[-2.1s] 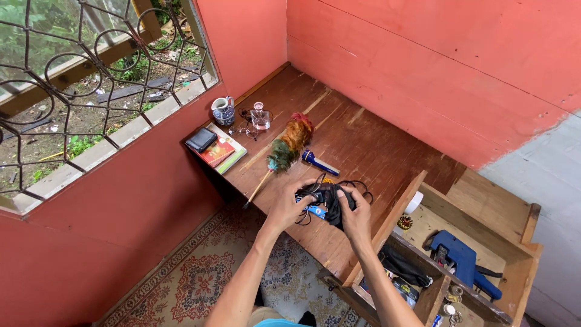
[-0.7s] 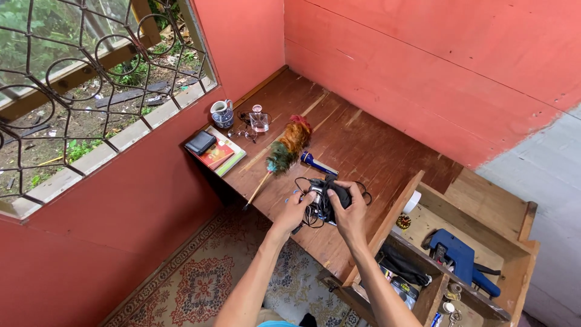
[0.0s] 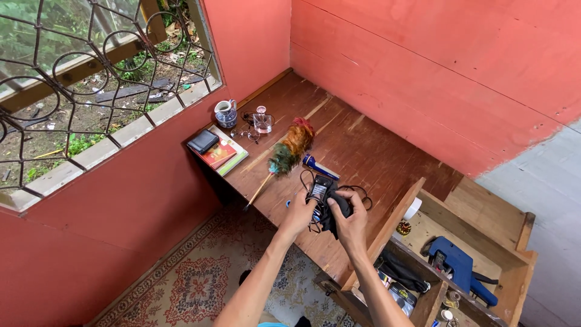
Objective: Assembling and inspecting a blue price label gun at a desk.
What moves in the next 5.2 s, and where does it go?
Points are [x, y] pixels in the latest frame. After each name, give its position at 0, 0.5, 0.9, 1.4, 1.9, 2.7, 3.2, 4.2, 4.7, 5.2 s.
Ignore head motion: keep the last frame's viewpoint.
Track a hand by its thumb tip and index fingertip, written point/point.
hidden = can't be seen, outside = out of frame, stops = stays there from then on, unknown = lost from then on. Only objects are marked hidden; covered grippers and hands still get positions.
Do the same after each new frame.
black power adapter with cord: [320, 189] [326, 194] [326, 190] [330, 186] [320, 189] [304, 185] [316, 188] [294, 150] stops
black cloth: [338, 207] [346, 197] [343, 202] [348, 199] [342, 204] [355, 198] [331, 210] [302, 167] [304, 160] [310, 157]
left hand: [318, 195]/[319, 186] [321, 196]/[323, 187] [325, 202]/[320, 188] [303, 181]/[319, 181] [319, 189]/[315, 174] [312, 188]/[306, 180] [317, 190]/[312, 173] [293, 154]/[294, 138] stops
right hand: [331, 200]/[337, 195] [339, 190]/[347, 187] [335, 194]/[345, 189] [340, 192]/[344, 187] [334, 197]/[337, 189] [354, 191]/[356, 185] [327, 201]/[331, 195] [298, 163]/[304, 157] [302, 151]/[308, 148] [305, 148]/[311, 147]

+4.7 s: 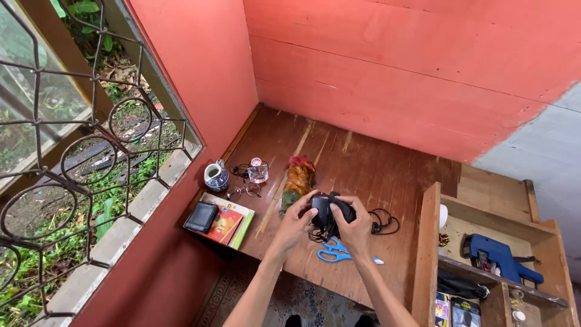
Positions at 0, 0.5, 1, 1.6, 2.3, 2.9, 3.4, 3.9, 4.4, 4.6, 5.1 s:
black power adapter with cord: [320, 207] [321, 205] [314, 197] [314, 196] [315, 198] [312, 199] [312, 202] [312, 201] [314, 200] stops
black cloth: [339, 213] [342, 207] [336, 218] [331, 217] [333, 218] stops
left hand: [314, 209]/[315, 191] [318, 211]/[317, 188] [312, 203]/[304, 183] [316, 207]/[306, 186] [318, 210]/[309, 190] [314, 208]/[304, 191] [317, 209]/[306, 195] [314, 207]/[304, 193] [318, 208]/[306, 194] stops
right hand: [334, 205]/[338, 198] [334, 199]/[337, 195] [330, 209]/[333, 203] [327, 208]/[334, 206] [331, 206]/[337, 205] [330, 210]/[330, 199] [326, 214]/[327, 202] [327, 214]/[326, 200] [328, 213]/[328, 202] [332, 209]/[332, 201] [332, 209]/[333, 201]

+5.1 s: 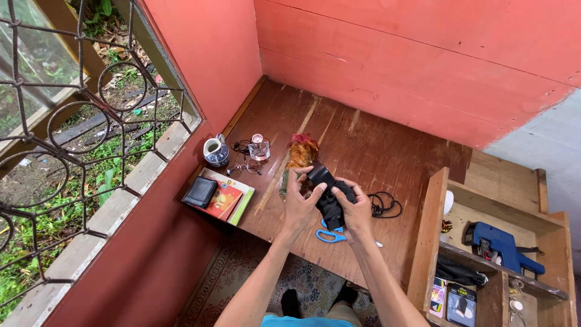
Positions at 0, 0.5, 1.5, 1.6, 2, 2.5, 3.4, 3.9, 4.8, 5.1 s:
black power adapter with cord: [320, 176] [318, 180] [312, 192] [312, 191] [314, 183] [311, 198] [326, 214] [356, 253] [381, 272] [364, 261]
black cloth: [335, 202] [335, 204] [334, 197] [339, 194] [330, 199] [338, 200] [363, 204] [387, 223] [417, 240] [421, 245]
left hand: [324, 184]/[310, 169] [323, 189]/[312, 174] [317, 195]/[304, 184] [321, 199]/[314, 176] [319, 195]/[312, 173] [307, 210]/[311, 188] [321, 196]/[329, 187] [356, 225]/[367, 233] [384, 244]/[387, 248] [362, 234]/[362, 234]
right hand: [334, 189]/[336, 181] [335, 192]/[336, 185] [330, 194]/[337, 184] [336, 188]/[342, 180] [327, 193]/[333, 186] [347, 186]/[338, 183] [366, 189]/[358, 184] [380, 205]/[381, 208] [406, 227]/[407, 221] [417, 230]/[414, 221]

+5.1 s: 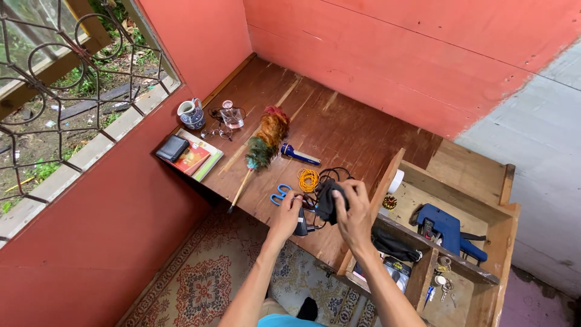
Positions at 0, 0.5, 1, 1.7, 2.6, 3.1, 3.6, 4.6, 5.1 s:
black power adapter with cord: [300, 223] [291, 230] [254, 203] [258, 201] [259, 188] [267, 164] [274, 168] [282, 164] [273, 169]
black cloth: [330, 201] [324, 194] [320, 183] [310, 195] [303, 193] stops
left hand: [301, 199]/[303, 200] [294, 203]/[299, 202] [258, 180]/[263, 184] [264, 185]/[262, 183] [273, 181]/[275, 178] [274, 139]/[275, 145] [282, 150]/[287, 148] [293, 153]/[294, 149] [283, 160]/[272, 155]
right hand: [336, 192]/[337, 185] [332, 187]/[332, 184] [331, 174]/[328, 174] [317, 195]/[326, 190] [305, 157]/[308, 157] [316, 135]/[317, 133] [318, 129]/[311, 131] [307, 136]/[306, 133] [315, 128]/[314, 127]

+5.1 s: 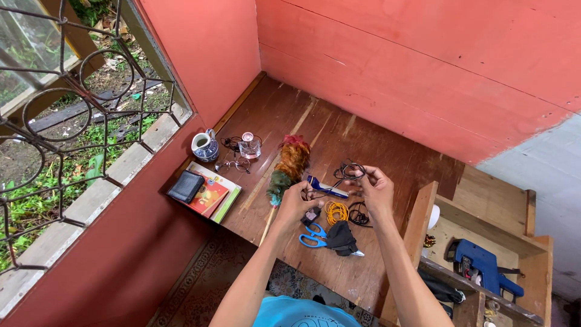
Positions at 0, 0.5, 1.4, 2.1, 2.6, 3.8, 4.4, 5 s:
black power adapter with cord: [310, 215] [305, 212] [304, 211] [300, 200] [293, 209] [302, 220] [304, 220] [297, 219]
left hand: [320, 203]/[308, 199] [306, 184]/[314, 170] [289, 171]/[289, 168] [288, 175]/[293, 177] [304, 183]/[304, 186] [298, 195]/[295, 198] [320, 171]/[326, 173] [320, 181]/[320, 180]
right hand: [359, 171]/[356, 169] [358, 176]/[357, 171] [347, 182]/[350, 183] [392, 168]/[384, 173] [373, 178]/[371, 179] [357, 180]/[350, 182] [342, 204]/[343, 209] [337, 179]/[331, 177]

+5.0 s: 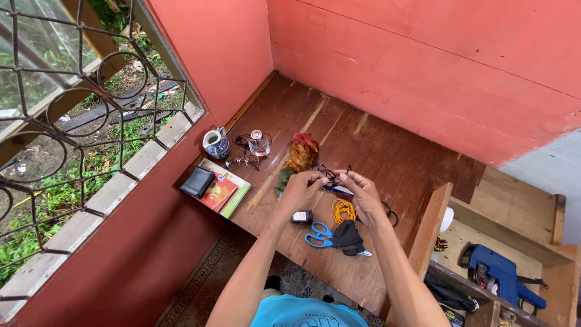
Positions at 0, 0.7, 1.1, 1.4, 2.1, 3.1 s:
left hand: [325, 178]/[325, 178] [283, 162]/[283, 169] [350, 221]/[349, 197] [353, 183]/[350, 182] [337, 162]/[334, 166] [325, 190]/[325, 176]
right hand: [343, 177]/[337, 175] [396, 173]/[385, 171] [389, 170]/[377, 167] [403, 171]/[390, 165] [377, 180]/[375, 173] [385, 185]/[383, 181]

